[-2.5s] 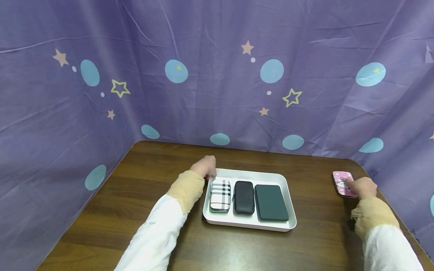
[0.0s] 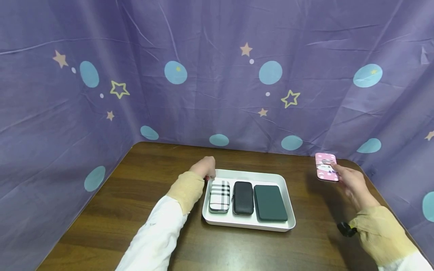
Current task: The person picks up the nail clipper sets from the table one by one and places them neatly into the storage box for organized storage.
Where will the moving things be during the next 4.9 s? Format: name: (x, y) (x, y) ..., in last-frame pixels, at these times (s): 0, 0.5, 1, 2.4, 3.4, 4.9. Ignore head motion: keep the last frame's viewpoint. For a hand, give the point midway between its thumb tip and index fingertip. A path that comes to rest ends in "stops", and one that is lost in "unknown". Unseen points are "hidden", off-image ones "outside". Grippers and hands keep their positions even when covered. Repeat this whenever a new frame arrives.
pink patterned nail clipper case: (327, 167) (318, 168) (309, 168) (277, 183) (269, 196) hidden

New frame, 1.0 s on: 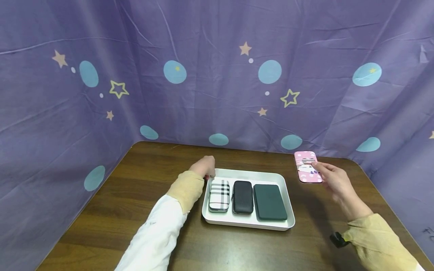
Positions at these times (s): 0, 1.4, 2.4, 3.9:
pink patterned nail clipper case: (308, 167) (277, 182) (269, 195) hidden
right hand: (307, 163) (277, 177) (268, 189) unknown

